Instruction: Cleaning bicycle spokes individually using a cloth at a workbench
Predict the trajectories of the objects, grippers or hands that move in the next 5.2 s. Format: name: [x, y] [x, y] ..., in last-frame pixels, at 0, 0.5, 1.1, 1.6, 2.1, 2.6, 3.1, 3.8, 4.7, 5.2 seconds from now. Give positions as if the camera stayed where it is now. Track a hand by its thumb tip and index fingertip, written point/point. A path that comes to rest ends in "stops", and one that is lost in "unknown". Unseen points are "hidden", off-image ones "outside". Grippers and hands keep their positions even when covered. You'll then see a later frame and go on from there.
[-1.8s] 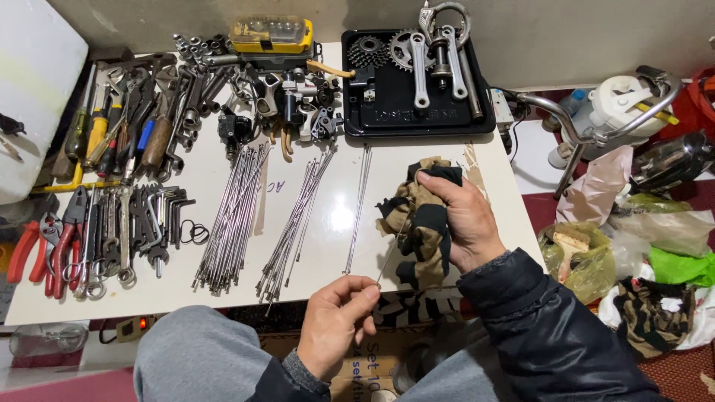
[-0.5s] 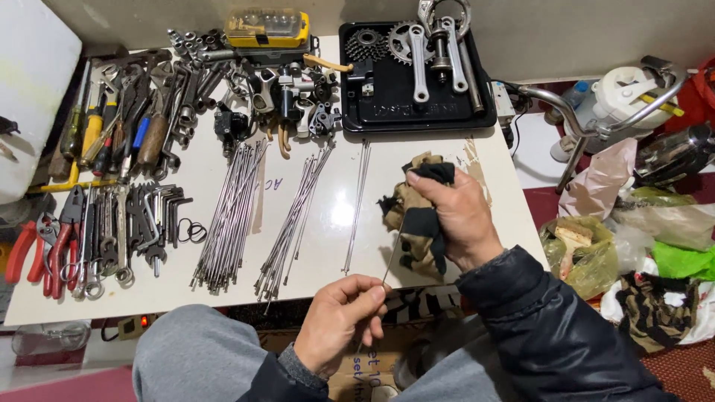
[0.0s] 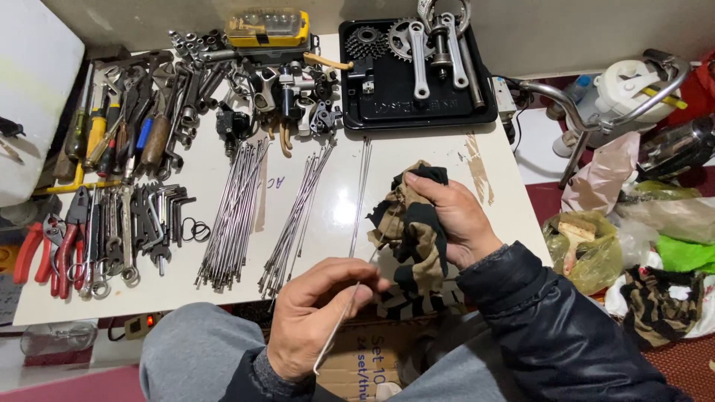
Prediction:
camouflage cloth: [413, 227] [404, 207] [394, 220] [394, 220] [394, 221] [396, 222] [391, 224] [385, 242] [441, 203] [453, 198]
steel bicycle spoke: [347, 304] [325, 218] [362, 208] [358, 205] [355, 193] stops
steel bicycle spoke: hidden hidden hidden hidden hidden hidden [300, 212] [389, 173] [422, 212] [431, 193]
left hand: [369, 291]/[375, 275] [273, 181]/[271, 160] [337, 185]/[344, 169] [342, 228]/[348, 226] [348, 227]/[354, 222] [286, 250]/[271, 244] [277, 241]/[275, 239] [364, 240]/[371, 237] [380, 270]/[385, 277] [385, 261]/[396, 260]
right hand: [405, 176]/[400, 189] [392, 216]/[402, 209] [398, 261]/[387, 234] [399, 249]/[388, 236] [403, 256]/[389, 234] [398, 254]/[387, 224] [404, 256]/[395, 214] [362, 225]/[366, 224] [429, 170]/[434, 162] [450, 157]/[458, 159]

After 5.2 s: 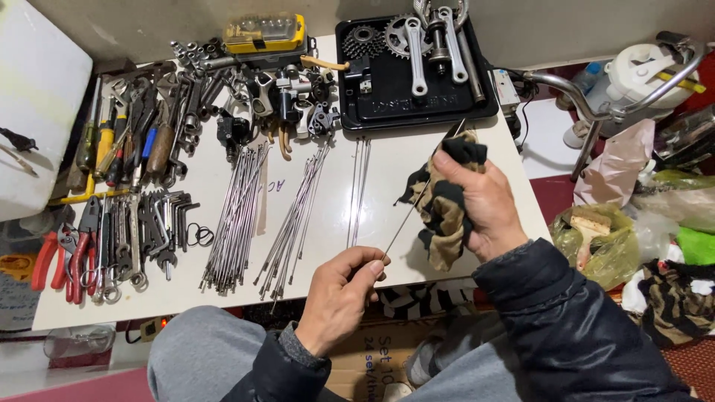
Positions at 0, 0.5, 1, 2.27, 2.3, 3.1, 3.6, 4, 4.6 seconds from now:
camouflage cloth: [445, 199] [427, 211] [431, 207] [384, 234] [382, 233] [379, 236] [404, 223] [424, 192] [384, 232]
steel bicycle spoke: [422, 194] [420, 195] [422, 186] [390, 177] [387, 177] [377, 182] [390, 188] [398, 205] [383, 180]
left hand: [378, 264]/[389, 263] [381, 273]/[391, 274] [382, 259]/[390, 259] [361, 256]/[363, 259] [359, 255]/[361, 259] [358, 259]/[355, 263] [366, 265]/[365, 269] [370, 281]/[369, 281] [358, 262]/[360, 259]
right hand: [439, 157]/[449, 159] [417, 177]/[438, 174] [418, 169]/[422, 159] [371, 201]/[377, 195] [366, 206]/[370, 200] [361, 211]/[361, 201] [388, 185]/[388, 178] [418, 148]/[417, 140] [365, 210]/[359, 193]

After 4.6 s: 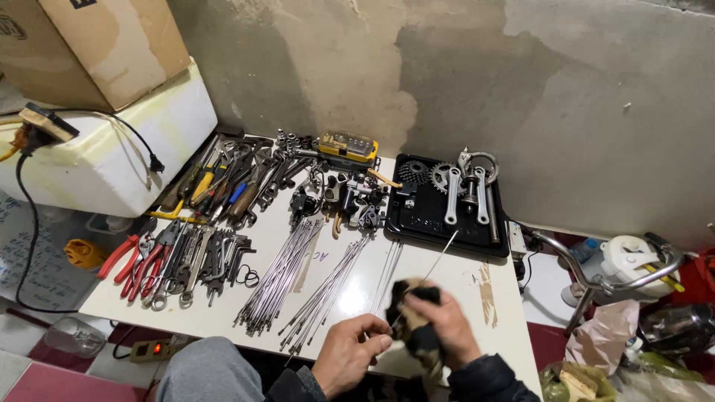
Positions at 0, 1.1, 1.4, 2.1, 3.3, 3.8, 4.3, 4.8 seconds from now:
camouflage cloth: [414, 322] [445, 300] [417, 314] [419, 314] [436, 302] [461, 284] [439, 302] [417, 312]
steel bicycle spoke: [423, 283] [437, 284] [428, 275] [431, 270] [436, 275] [440, 292] [436, 274] [430, 267]
left hand: [388, 340]/[390, 338] [395, 330]/[394, 333] [395, 324]/[392, 328] [396, 327]/[399, 328] [399, 327]/[399, 332] [392, 345]/[395, 348] [392, 330]/[397, 334] [396, 333]/[398, 333]
right hand: [406, 300]/[402, 286] [445, 267]/[446, 263] [406, 296]/[404, 287] [408, 297]/[405, 288] [432, 273]/[434, 266] [468, 254]/[470, 257] [433, 270]/[433, 264] [407, 296]/[405, 286]

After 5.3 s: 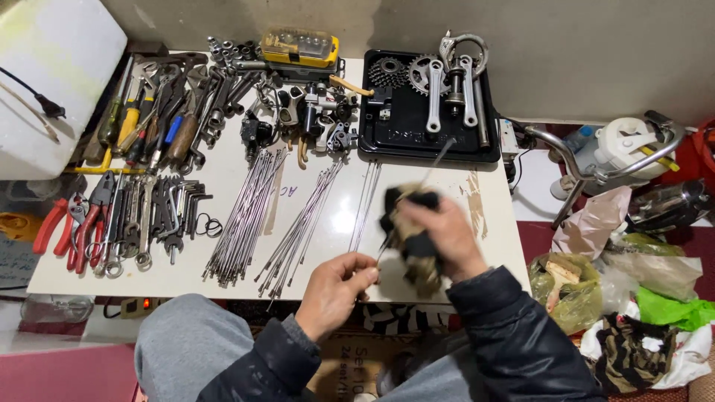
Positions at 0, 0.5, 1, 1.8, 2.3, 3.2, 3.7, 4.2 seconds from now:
camouflage cloth: [411, 234] [389, 229] [408, 221] [394, 245] [400, 246] [392, 241] [387, 250] [416, 229]
steel bicycle spoke: [413, 201] [372, 245] [370, 196] [401, 205] [402, 210] [403, 199] [400, 199] [411, 214]
left hand: [376, 274]/[379, 273] [352, 237]/[379, 255] [356, 258]/[370, 253] [364, 261]/[376, 255] [366, 268]/[374, 260] [361, 241]/[361, 251] [362, 243]/[366, 247] [368, 255]/[375, 259]
right hand: [401, 207]/[398, 191] [395, 230]/[385, 205] [405, 212]/[399, 192] [380, 223]/[380, 218] [383, 218]/[384, 214] [374, 213]/[383, 213] [373, 225]/[376, 218] [407, 191]/[408, 189]

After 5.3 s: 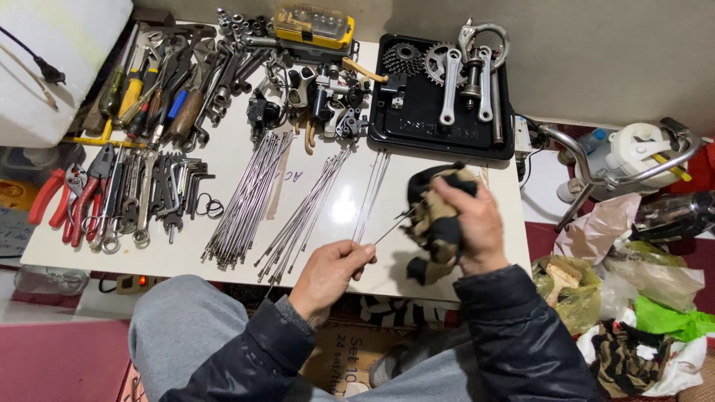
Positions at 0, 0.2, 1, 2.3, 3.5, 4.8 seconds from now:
camouflage cloth: [436, 220] [424, 227] [399, 246] [439, 219] [414, 231] [425, 214]
steel bicycle spoke: [422, 204] [423, 204] [423, 190] [421, 207] [416, 199] [381, 196]
left hand: [372, 246]/[371, 263] [374, 245]/[372, 263] [381, 234]/[380, 248] [371, 252]/[361, 272] [370, 245]/[368, 260] [353, 242]/[357, 256]
right hand: [432, 181]/[438, 178] [411, 194]/[418, 191] [379, 224]/[388, 217] [442, 179]/[443, 177] [404, 196]/[405, 191] [437, 199]/[441, 209]

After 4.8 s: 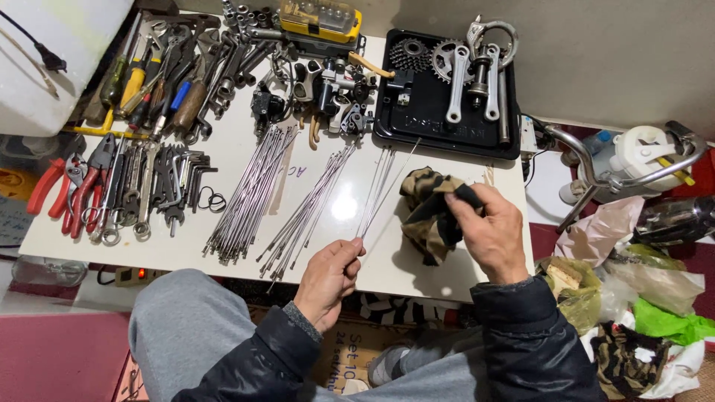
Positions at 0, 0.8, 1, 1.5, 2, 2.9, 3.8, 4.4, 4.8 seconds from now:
camouflage cloth: [432, 212] [424, 212] [414, 220] [430, 210] [408, 222] [431, 210] [435, 213] [433, 210] [395, 232]
steel bicycle spoke: [388, 193] [435, 216] [430, 210] [432, 221] [430, 202] [438, 224] [433, 226] [425, 221] [422, 199]
left hand: [359, 239]/[362, 254] [390, 262]/[378, 279] [392, 252]/[378, 270] [387, 263]/[380, 281] [391, 242]/[393, 248] [392, 268]/[401, 278] [391, 270]/[398, 280] [377, 267]/[382, 276] [381, 248]/[387, 250]
right hand: [445, 198]/[449, 208] [452, 188]/[459, 180] [430, 199]/[427, 189] [461, 184]/[464, 176] [416, 193]/[427, 197] [464, 183]/[469, 177] [460, 186]/[463, 178] [461, 184]/[463, 178] [401, 222]/[415, 221]

